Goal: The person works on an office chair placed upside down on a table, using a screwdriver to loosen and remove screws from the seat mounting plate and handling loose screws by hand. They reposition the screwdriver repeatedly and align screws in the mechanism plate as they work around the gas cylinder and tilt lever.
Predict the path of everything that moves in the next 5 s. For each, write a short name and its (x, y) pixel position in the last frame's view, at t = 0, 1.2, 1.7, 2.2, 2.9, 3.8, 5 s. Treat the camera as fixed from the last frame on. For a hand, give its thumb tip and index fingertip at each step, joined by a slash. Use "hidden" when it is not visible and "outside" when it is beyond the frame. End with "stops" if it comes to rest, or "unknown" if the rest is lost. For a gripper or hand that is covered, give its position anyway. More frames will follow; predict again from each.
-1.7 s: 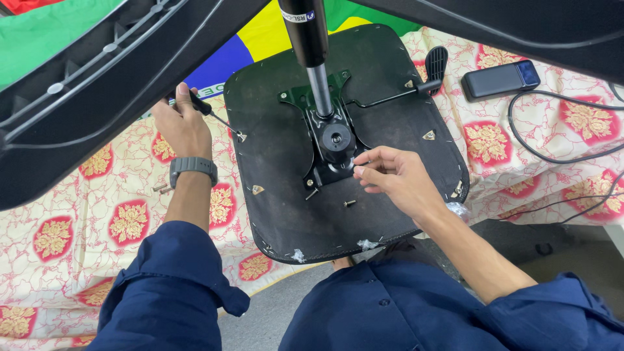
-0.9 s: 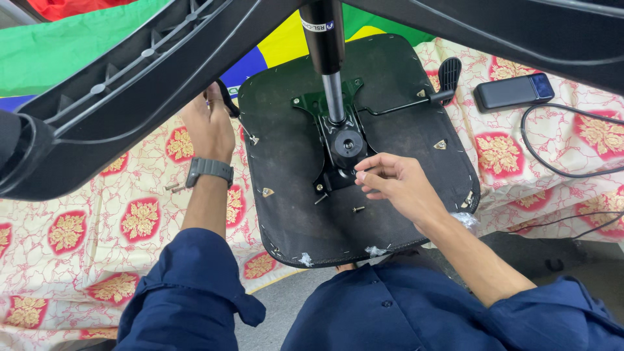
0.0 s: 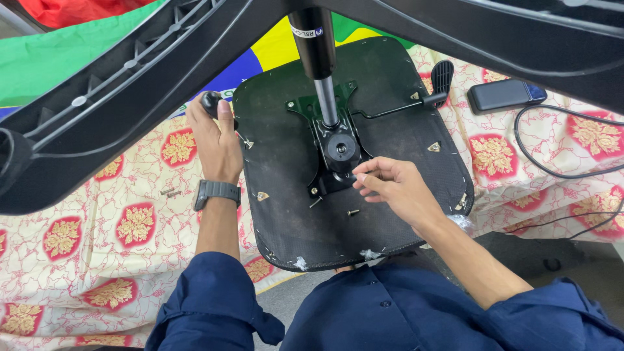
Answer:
black-handled screwdriver: (220, 112) (210, 118) (213, 128) (219, 129) (212, 120) (216, 121) (219, 121)
left hand: (219, 100)/(213, 96) (179, 97)/(186, 99) (197, 116)/(173, 102) (207, 118)/(192, 98) (189, 111)/(178, 86) (205, 107)/(189, 91) (205, 109)/(192, 93)
right hand: (362, 175)/(354, 175) (363, 175)/(356, 174) (362, 175)/(355, 174) (364, 177)/(356, 175) (367, 175)/(359, 173) (367, 174)/(360, 173) (374, 192)/(373, 187)

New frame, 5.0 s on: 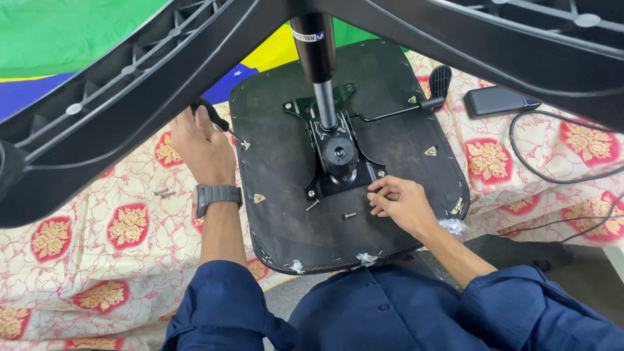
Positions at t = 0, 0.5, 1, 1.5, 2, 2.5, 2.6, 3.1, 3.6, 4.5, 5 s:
black-handled screwdriver: (217, 120) (223, 122) (219, 110) (226, 103) (220, 111) (215, 111) (215, 107) (217, 108) (219, 105) (214, 110) (223, 110)
left hand: (203, 108)/(191, 91) (219, 100)/(206, 89) (224, 100)/(211, 83) (219, 95)/(218, 71) (208, 106)/(198, 78) (223, 96)/(210, 85) (218, 100)/(205, 78) (226, 92)/(217, 83) (226, 94)/(217, 80) (219, 103)/(212, 85) (217, 102)/(205, 85)

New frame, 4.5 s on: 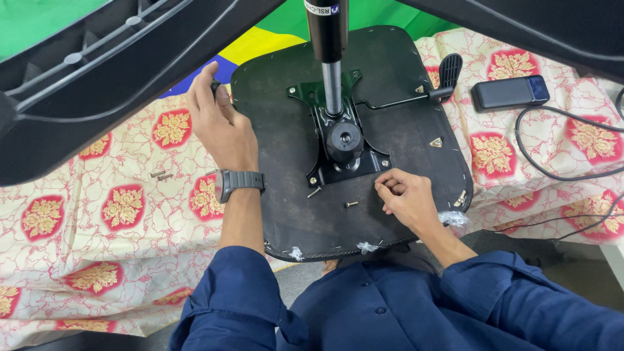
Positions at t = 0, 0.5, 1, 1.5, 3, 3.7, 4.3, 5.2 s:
black-handled screwdriver: (217, 93) (226, 93) (231, 93) (222, 101) (233, 106) (225, 103) (228, 102) (229, 94)
left hand: (222, 86)/(215, 67) (220, 85)/(208, 67) (244, 79)/(228, 73) (228, 91)/(223, 76) (227, 94)/(220, 73) (215, 99)/(206, 70) (236, 92)/(222, 77) (219, 93)/(214, 59)

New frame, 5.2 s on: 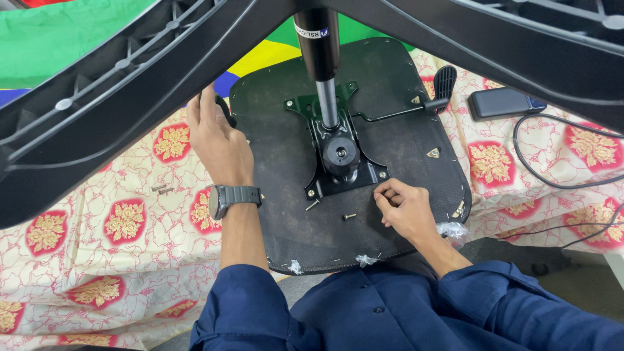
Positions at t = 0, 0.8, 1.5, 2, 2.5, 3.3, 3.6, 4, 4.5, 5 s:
left hand: (216, 110)/(210, 78) (231, 103)/(220, 90) (230, 105)/(221, 91) (232, 105)/(231, 88) (239, 101)/(220, 87) (228, 103)/(218, 88) (220, 104)/(217, 85) (223, 104)/(214, 92) (226, 97)/(221, 97) (213, 98)/(213, 92)

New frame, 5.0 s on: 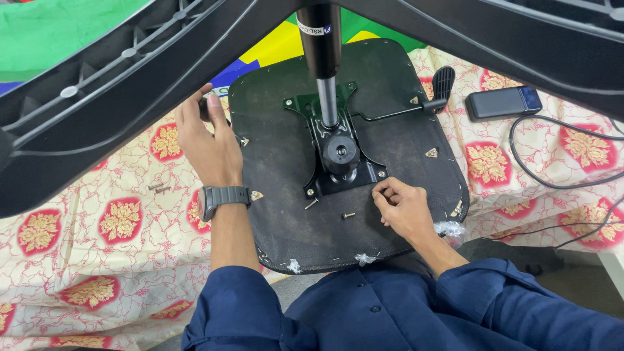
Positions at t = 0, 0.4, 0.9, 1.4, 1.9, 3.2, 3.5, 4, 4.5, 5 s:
black-handled screwdriver: (213, 113) (219, 115) (221, 109) (222, 102) (219, 107) (223, 108) (221, 104) (228, 108) (229, 112) (224, 113)
left hand: (210, 96)/(210, 90) (209, 105)/(206, 87) (230, 102)/(222, 86) (229, 97)/(220, 79) (211, 98)/(212, 78) (228, 91)/(218, 74) (213, 89)/(203, 67) (229, 102)/(225, 82) (244, 106)/(230, 93) (215, 105)/(210, 81)

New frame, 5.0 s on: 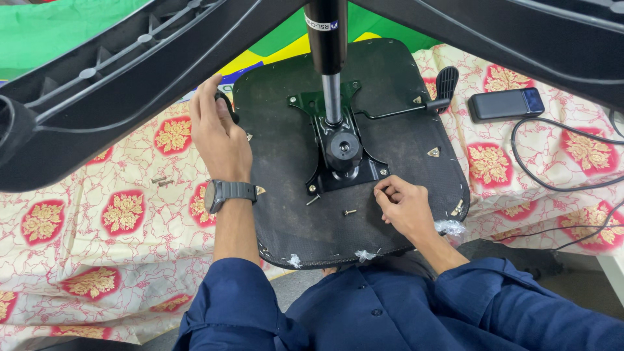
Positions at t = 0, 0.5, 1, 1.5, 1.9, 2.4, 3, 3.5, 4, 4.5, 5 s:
left hand: (221, 99)/(217, 75) (232, 96)/(227, 81) (229, 97)/(222, 81) (244, 98)/(236, 87) (233, 97)/(228, 83) (232, 95)/(222, 82) (225, 97)/(221, 77) (226, 95)/(219, 79) (233, 92)/(222, 82) (218, 97)/(210, 81) (237, 95)/(223, 81)

